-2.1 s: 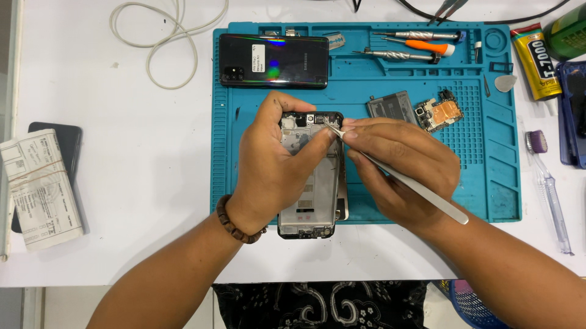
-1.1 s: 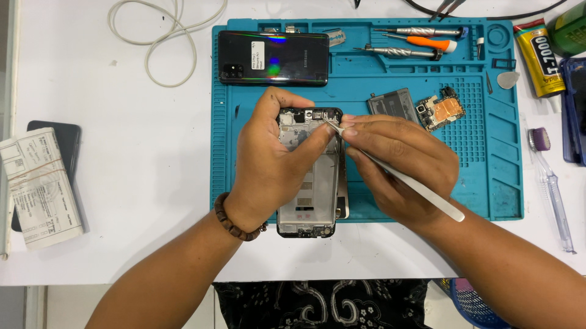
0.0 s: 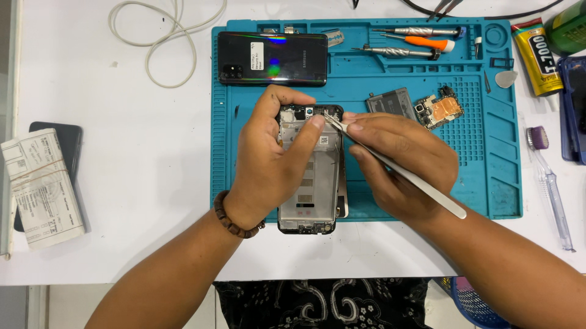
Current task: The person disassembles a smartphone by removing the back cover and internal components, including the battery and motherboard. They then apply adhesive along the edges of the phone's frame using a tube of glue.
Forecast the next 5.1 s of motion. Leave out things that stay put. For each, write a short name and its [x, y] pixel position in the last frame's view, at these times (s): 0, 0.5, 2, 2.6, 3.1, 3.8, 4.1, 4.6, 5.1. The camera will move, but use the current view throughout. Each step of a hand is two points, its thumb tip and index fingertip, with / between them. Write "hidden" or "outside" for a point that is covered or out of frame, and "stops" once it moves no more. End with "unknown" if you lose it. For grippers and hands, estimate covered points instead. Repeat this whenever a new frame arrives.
phone mid-frame: [309, 170] [310, 168] [255, 136] [303, 104] [315, 115] [315, 111] [314, 109] [312, 93] [296, 92]
metal tweezers: [396, 167] [432, 146] [427, 149] [400, 127] [429, 103] [442, 107] [441, 107] [440, 107] [401, 127]
left hand: [316, 117]/[311, 105] [313, 112]/[313, 103] [247, 100]/[256, 69] [262, 90]/[230, 54] [268, 107]/[252, 65] [266, 107]/[258, 69] [269, 110]/[255, 61] [268, 110]/[265, 47] [281, 96]/[274, 62]
right hand: [354, 145]/[353, 132] [404, 125]/[383, 106] [395, 124]/[378, 108] [373, 126]/[380, 152] [400, 119]/[383, 131] [399, 129]/[379, 117] [398, 128]/[376, 115] [395, 126]/[376, 109] [363, 151]/[354, 134]

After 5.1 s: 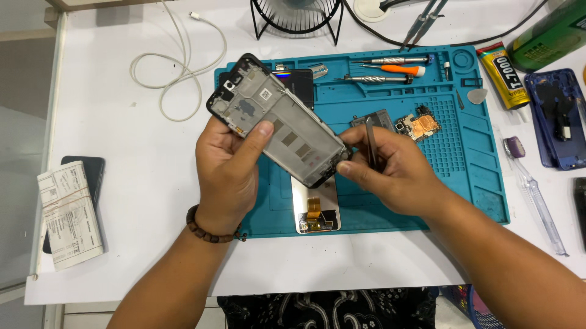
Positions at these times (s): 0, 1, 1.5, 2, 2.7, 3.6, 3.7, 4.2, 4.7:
phone mid-frame: [278, 121] [306, 162] [306, 164] [300, 159] [300, 159] stops
metal tweezers: [372, 144] [361, 177] [410, 138] [416, 119] [408, 123] [407, 116] [408, 116] [406, 118] [408, 114]
left hand: [265, 125]/[258, 98] [307, 153]/[304, 152] [308, 154]/[307, 150] [300, 147]/[302, 125] [300, 147]/[303, 128] [298, 147]/[298, 122] [298, 146]/[298, 122] [299, 148]/[301, 123] [296, 144]/[296, 118]
right hand: [341, 167]/[333, 153] [334, 163]/[332, 142] [382, 136]/[361, 141] [422, 106]/[390, 116] [400, 118]/[382, 120] [405, 104]/[385, 116] [406, 103]/[386, 116] [402, 109]/[382, 118] [409, 101]/[388, 114]

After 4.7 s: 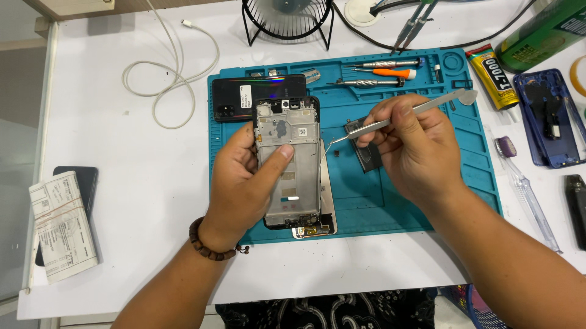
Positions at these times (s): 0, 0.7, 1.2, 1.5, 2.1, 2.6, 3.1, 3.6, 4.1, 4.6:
phone mid-frame: [289, 162] [292, 162] [278, 148] [262, 143] [262, 157] [247, 142] [254, 152] [258, 162] [262, 166] [397, 241]
metal tweezers: [399, 117] [440, 113] [396, 77] [402, 93] [399, 93] hidden hidden hidden hidden [426, 109]
left hand: [289, 149]/[289, 123] [291, 151]/[291, 126] [278, 137]/[271, 107] [260, 127]/[250, 86] [289, 154]/[255, 96] [221, 140]/[261, 83] [221, 151]/[280, 96] [222, 164]/[289, 104] [243, 181]/[272, 97] [379, 266]/[346, 170]
right hand: [400, 105]/[380, 117] [438, 101]/[406, 125] [409, 87]/[413, 86] [410, 98]/[414, 92] [408, 100]/[414, 87] [378, 109]/[385, 96] [369, 114]/[375, 98] [369, 114]/[374, 97] [378, 104]/[379, 86] [378, 282]/[390, 186]

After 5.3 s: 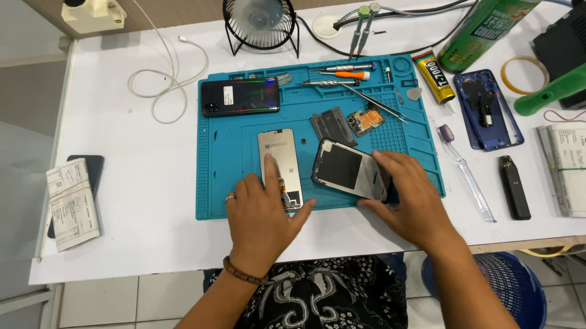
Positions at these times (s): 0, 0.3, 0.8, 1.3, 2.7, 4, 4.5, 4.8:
phone mid-frame: [353, 172] [353, 175] [339, 179] [324, 185] [330, 182] stops
display panel with orange flex cable: [280, 170] [283, 171] [257, 168] [237, 166] [240, 161] stops
yellow T-7000 glue tube: [434, 77] [434, 77] [434, 77] [434, 77] [369, 236] [357, 246] [388, 214] [389, 212]
white glue cap: [451, 108] [451, 108] [451, 108] [451, 108] hidden hidden [320, 200] [309, 171]
left hand: [314, 200]/[267, 158] [303, 193]/[261, 149] [254, 198]/[223, 146] [236, 197]/[202, 155] [314, 225]/[317, 227] [307, 216]/[301, 233] [301, 200]/[308, 181] [303, 185]/[301, 198]
right hand: [362, 203]/[373, 154] [364, 198]/[376, 156] [353, 202]/[356, 162] [338, 208]/[333, 169] [344, 240]/[358, 224] [331, 252]/[328, 228] [372, 212]/[365, 197] [376, 210]/[368, 196]

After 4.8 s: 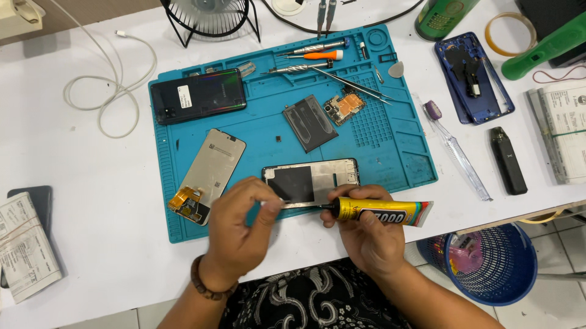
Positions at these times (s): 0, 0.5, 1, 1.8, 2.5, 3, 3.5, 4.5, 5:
phone mid-frame: [310, 184] [310, 184] [312, 185] [251, 233] [275, 259] stops
yellow T-7000 glue tube: [379, 212] [379, 213] [379, 215] [410, 217] [351, 211] stops
white glue cap: [285, 174] [267, 133] [259, 144] stops
left hand: [277, 201]/[278, 213] [266, 133]/[261, 134] [283, 221]/[278, 163] [216, 215]/[262, 164] [237, 212]/[289, 197] [242, 216]/[296, 203] [241, 215]/[292, 202] [241, 219]/[289, 203] [241, 220]/[290, 202]
right hand: [365, 213]/[355, 197] [362, 216]/[354, 199] [360, 217]/[353, 198] [376, 224]/[377, 197] [317, 218]/[317, 196] [320, 217]/[322, 199] [318, 217]/[320, 198] stops

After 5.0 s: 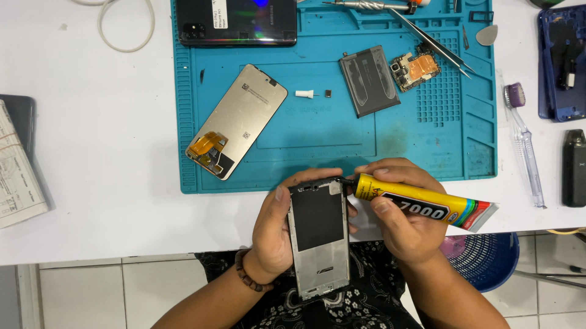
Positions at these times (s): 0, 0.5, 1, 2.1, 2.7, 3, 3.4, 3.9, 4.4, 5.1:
phone mid-frame: [320, 238] [320, 238] [320, 234] [329, 135] [323, 132] [322, 130] [319, 129] [318, 129] [317, 129] [306, 116]
yellow T-7000 glue tube: [421, 202] [421, 202] [417, 198] [444, 91] [416, 108] [412, 109] [404, 114] [401, 114] [397, 116] [374, 117]
left hand: [286, 187]/[340, 174] [285, 187]/[337, 172] [281, 181]/[333, 165] [286, 65]/[341, 61] [281, 66]/[332, 55] [282, 64]/[331, 53] [281, 64]/[326, 50] [275, 64]/[324, 52] [272, 63]/[322, 49] [270, 54]/[306, 32]
right hand: [377, 199]/[376, 178] [375, 197]/[378, 176] [369, 187]/[372, 170] [386, 84]/[395, 59] [364, 93]/[377, 67] [359, 93]/[372, 71] [353, 98]/[367, 77] [350, 97]/[365, 78] [348, 100]/[363, 81] [335, 100]/[340, 80]

